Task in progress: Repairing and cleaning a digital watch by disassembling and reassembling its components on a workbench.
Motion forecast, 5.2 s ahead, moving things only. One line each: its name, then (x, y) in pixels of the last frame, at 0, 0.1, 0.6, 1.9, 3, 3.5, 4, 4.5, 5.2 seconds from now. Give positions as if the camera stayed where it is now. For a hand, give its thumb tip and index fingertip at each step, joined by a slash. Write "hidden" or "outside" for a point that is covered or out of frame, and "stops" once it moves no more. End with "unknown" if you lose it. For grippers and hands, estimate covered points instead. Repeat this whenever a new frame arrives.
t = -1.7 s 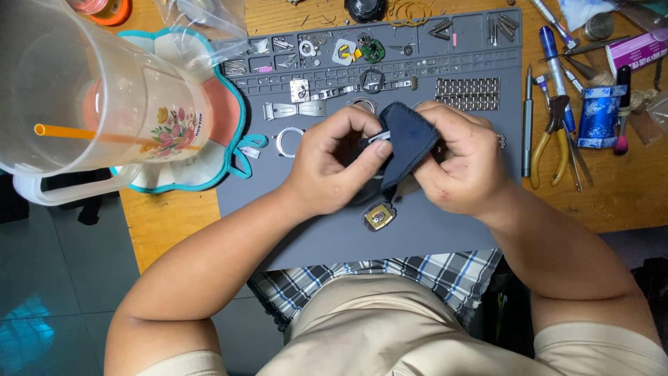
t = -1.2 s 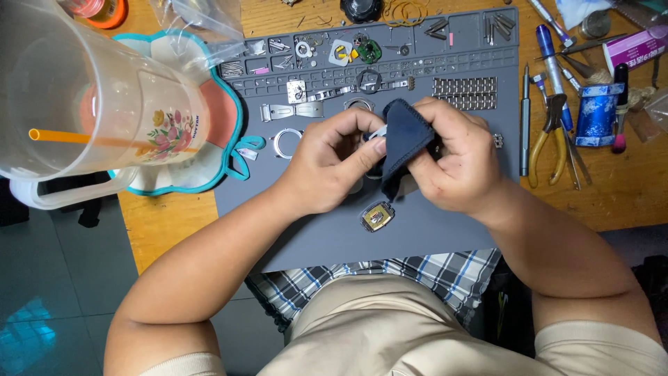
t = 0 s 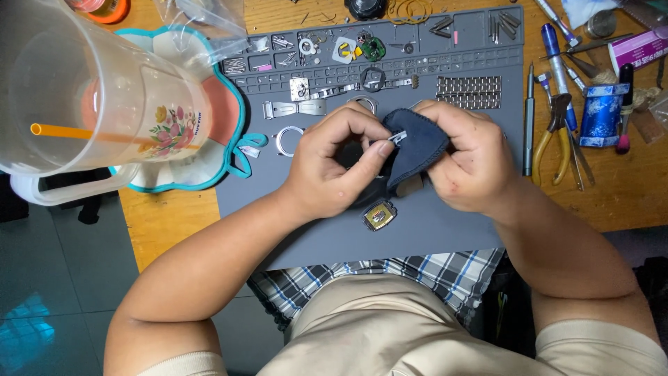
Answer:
dark blue cleaning cloth: (414, 145) (418, 146) (414, 145) (434, 151) (428, 153) (423, 162) (426, 146) (408, 155) (388, 153)
left hand: (389, 142)/(389, 137) (389, 144)/(390, 141) (394, 150)/(390, 147) (369, 162)/(381, 133) (366, 173)/(377, 137) (367, 175)/(381, 142) (379, 167)/(381, 150) (382, 161)/(394, 148) (374, 152)/(372, 148)
right hand: (408, 131)/(407, 138) (402, 135)/(409, 142) (396, 135)/(410, 145) (440, 124)/(422, 141) (421, 146)/(428, 149) (422, 153)/(411, 163) (431, 126)/(412, 140) (422, 136)/(414, 149) (403, 134)/(402, 151)

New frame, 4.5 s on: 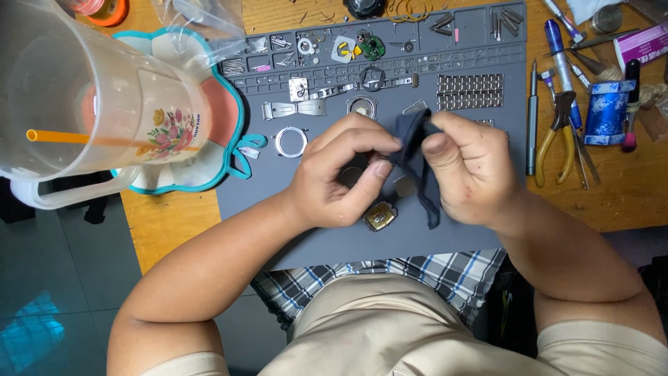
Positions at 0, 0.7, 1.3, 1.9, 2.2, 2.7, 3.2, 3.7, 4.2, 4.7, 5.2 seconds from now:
dark blue cleaning cloth: (413, 151) (393, 148) hidden hidden hidden hidden hidden hidden hidden hidden hidden
white plastic movement spacer: hidden hidden (373, 95) (381, 162) (379, 182) (371, 189) (369, 182) (369, 181) (368, 189) stops
left hand: (386, 158)/(399, 145) (378, 148)/(376, 143) (372, 110)/(358, 116) (373, 170)/(361, 178) (358, 181)/(352, 169) (349, 177)/(345, 174) (357, 184)/(362, 182) (352, 181)/(362, 183) (357, 198)/(363, 194) (362, 195)/(357, 186) (358, 191)/(360, 189)
right hand: (428, 132)/(419, 145) (408, 129)/(407, 147) (440, 140)/(469, 146) (379, 188)/(388, 173) (376, 199)/(392, 177) (366, 207)/(382, 182) (369, 202)/(376, 190) (368, 199)/(375, 187) (369, 205)/(372, 196) (375, 204)/(379, 189) (373, 204)/(371, 191)

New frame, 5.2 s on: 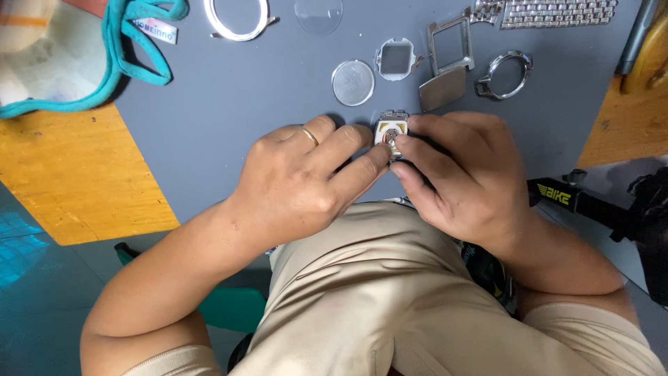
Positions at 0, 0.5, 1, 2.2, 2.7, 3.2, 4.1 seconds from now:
white plastic movement spacer: (391, 137) (396, 130) (398, 129) (406, 137) (393, 168) (392, 172) (433, 160)
rectangular watch case with gold interior: (391, 135) (396, 129) (395, 131) (401, 135) (387, 158) (387, 164) (433, 162)
left hand: (379, 150)/(382, 145) (368, 150)/(394, 140) (376, 150)/(381, 149) (381, 179)/(403, 155) (384, 220)/(409, 189) (389, 219)/(414, 195) (418, 90)/(456, 52)
right hand: (400, 161)/(400, 141) (402, 157)/(404, 138) (403, 154)/(405, 143) (521, 138)/(549, 109) outside outside outside

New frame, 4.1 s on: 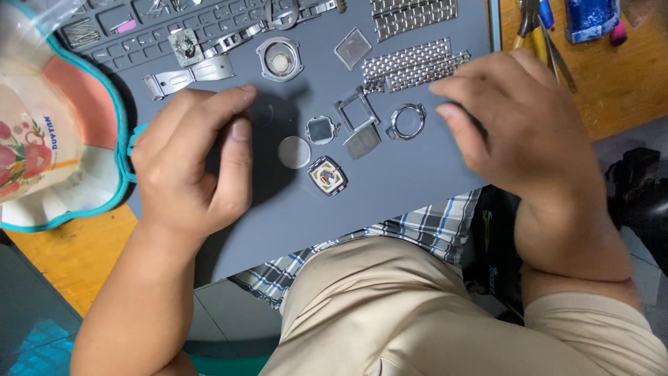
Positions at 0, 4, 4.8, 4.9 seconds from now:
metal tweezers: (559, 63) hidden (263, 133) (260, 131)
left hand: (235, 119)/(249, 98) (133, 99)/(253, 84) (112, 115)/(233, 58) (104, 120)/(226, 54)

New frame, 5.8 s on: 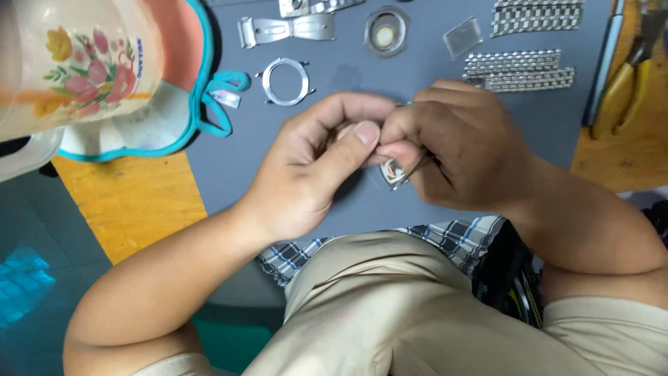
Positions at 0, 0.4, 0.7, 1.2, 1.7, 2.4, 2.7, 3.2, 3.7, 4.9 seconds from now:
dark blue cleaning cloth: hidden outside outside outside outside (354, 333) outside (458, 359) hidden outside
metal tweezers: (429, 175) (413, 190) (610, 143) (650, 170) stops
left hand: (367, 130)/(391, 105) (374, 151)/(391, 153) (384, 151)/(391, 148) (377, 156)/(376, 152) (385, 151)/(387, 139) (337, 279)/(334, 266) (356, 301)/(291, 263) (317, 272)/(263, 255) (308, 267)/(263, 244) (317, 277)/(306, 247)
right hand: (391, 150)/(391, 143) (422, 145)/(398, 141) (556, 146)/(567, 105) outside unknown

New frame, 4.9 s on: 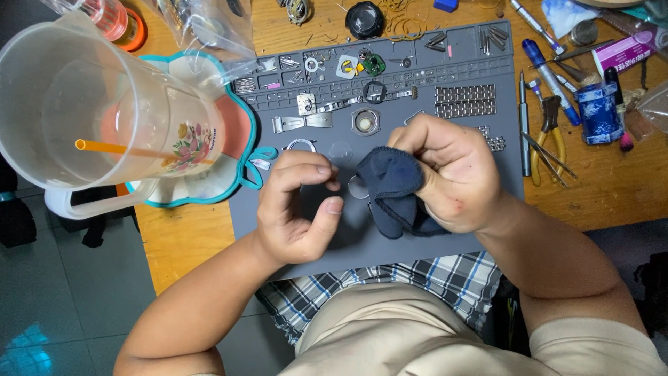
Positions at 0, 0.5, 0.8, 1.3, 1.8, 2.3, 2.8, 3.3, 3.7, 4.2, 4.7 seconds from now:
dark blue cleaning cloth: (394, 188) (393, 194) (379, 204) (372, 207) (362, 195) (351, 198) (589, 118) hidden hidden hidden hidden
white plastic movement spacer: (389, 196) (389, 196) (389, 196) (389, 196) (389, 196) (389, 196) (389, 196) (389, 196) (389, 196) (368, 178) hidden
rectangular watch case with gold interior: (380, 199) (380, 199) (380, 199) (380, 199) (380, 199) (380, 199) (380, 199) (380, 199) (380, 199) (370, 184) (374, 195)
tiny watch crown with stem: hidden hidden hidden hidden hidden hidden (349, 199) (372, 188) (367, 167) (386, 160) (377, 155)
left hand: (333, 197)/(326, 173) (335, 211)/(341, 188) (345, 224)/(350, 205) (345, 192)/(346, 183) (342, 190)/(345, 184) (342, 191)/(338, 190) (350, 198)/(342, 197) (365, 185)/(365, 182) (361, 162)/(364, 159) (365, 182)/(355, 175) (371, 189)/(366, 181)
right hand: (396, 156)/(391, 171) (385, 168)/(396, 181) (361, 170)/(369, 195) (353, 176)/(365, 194) (363, 167)/(357, 188) (362, 171)/(354, 192) (625, 145)/(615, 152) unknown

